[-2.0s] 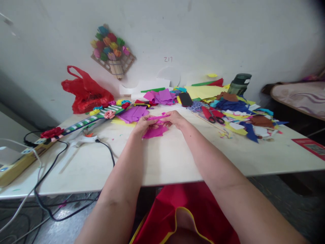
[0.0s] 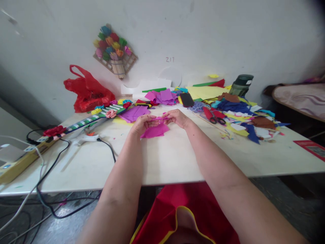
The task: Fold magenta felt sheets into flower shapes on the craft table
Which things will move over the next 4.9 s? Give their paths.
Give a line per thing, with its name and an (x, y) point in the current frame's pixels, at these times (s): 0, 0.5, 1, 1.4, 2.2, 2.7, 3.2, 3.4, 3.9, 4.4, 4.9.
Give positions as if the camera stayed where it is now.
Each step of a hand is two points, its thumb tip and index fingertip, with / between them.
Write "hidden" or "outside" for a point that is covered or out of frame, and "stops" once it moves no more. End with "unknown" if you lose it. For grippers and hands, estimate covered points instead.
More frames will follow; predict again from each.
left hand: (152, 119)/(155, 117) (151, 120)/(154, 116) (147, 118)/(149, 116) (149, 109)/(151, 114) (153, 111)/(157, 113) (158, 112)/(160, 110) (159, 112)/(161, 111) (159, 112)/(161, 116) (155, 111)/(154, 115) (157, 111)/(155, 117) (153, 111)/(155, 113)
right hand: (165, 116)/(163, 118) (159, 119)/(163, 120) (161, 119)/(161, 116) (162, 115)/(161, 111) (156, 116)/(159, 120) (155, 117)/(157, 122) (156, 118)/(159, 123) (157, 118)/(160, 122) (153, 117)/(157, 123) (153, 117)/(156, 122) (152, 117)/(154, 121)

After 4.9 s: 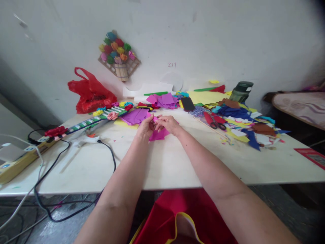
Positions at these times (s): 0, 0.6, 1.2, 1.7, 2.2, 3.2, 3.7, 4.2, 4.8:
rolled magenta felt piece: (155, 119) (155, 120) (157, 120) (156, 119) (159, 120) (157, 120) (173, 108) (173, 111) (174, 115)
left hand: (154, 114)/(156, 116) (152, 115)/(155, 114) (156, 114)/(154, 117) (151, 111)/(152, 116) (158, 115)/(156, 119) (156, 114)/(156, 116) (150, 112)/(149, 116) (153, 114)/(151, 118) (154, 119)/(153, 122)
right hand: (153, 120)/(155, 124) (152, 122)/(156, 126) (156, 119)/(158, 124) (157, 120)/(161, 123) (158, 119)/(160, 123) (156, 121)/(159, 124) (176, 111)/(175, 114) unknown

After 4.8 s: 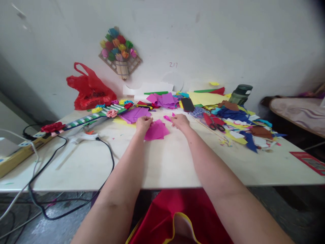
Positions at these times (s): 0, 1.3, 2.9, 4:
magenta felt square sheet: (157, 130) (160, 127) (161, 125) (162, 122)
left hand: (154, 118)/(152, 121) (155, 113)/(150, 119) (148, 109)/(152, 117) (156, 119)/(155, 119)

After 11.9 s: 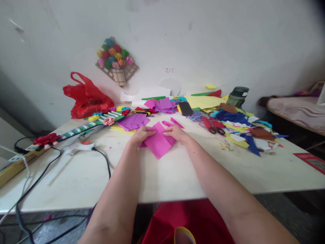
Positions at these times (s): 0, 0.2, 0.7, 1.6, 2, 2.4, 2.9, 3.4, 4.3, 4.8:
left hand: (159, 132)/(158, 132) (158, 133)/(158, 132) (155, 132)/(157, 129) (154, 132)/(157, 129) (156, 132)/(158, 129) (154, 131)/(157, 130) (160, 134)/(160, 132) (161, 136)/(158, 136) (164, 134)/(159, 136) (165, 132)/(157, 136)

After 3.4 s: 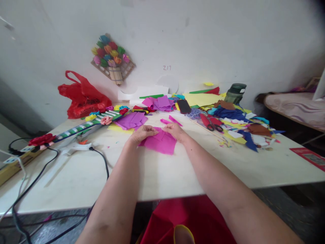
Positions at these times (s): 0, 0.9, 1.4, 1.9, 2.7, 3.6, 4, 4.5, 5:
left hand: (159, 134)/(156, 134) (162, 132)/(157, 135) (163, 130)/(156, 135) (163, 130)/(150, 133) (162, 133)/(157, 136) (157, 126)/(152, 131) (155, 126)/(152, 130) stops

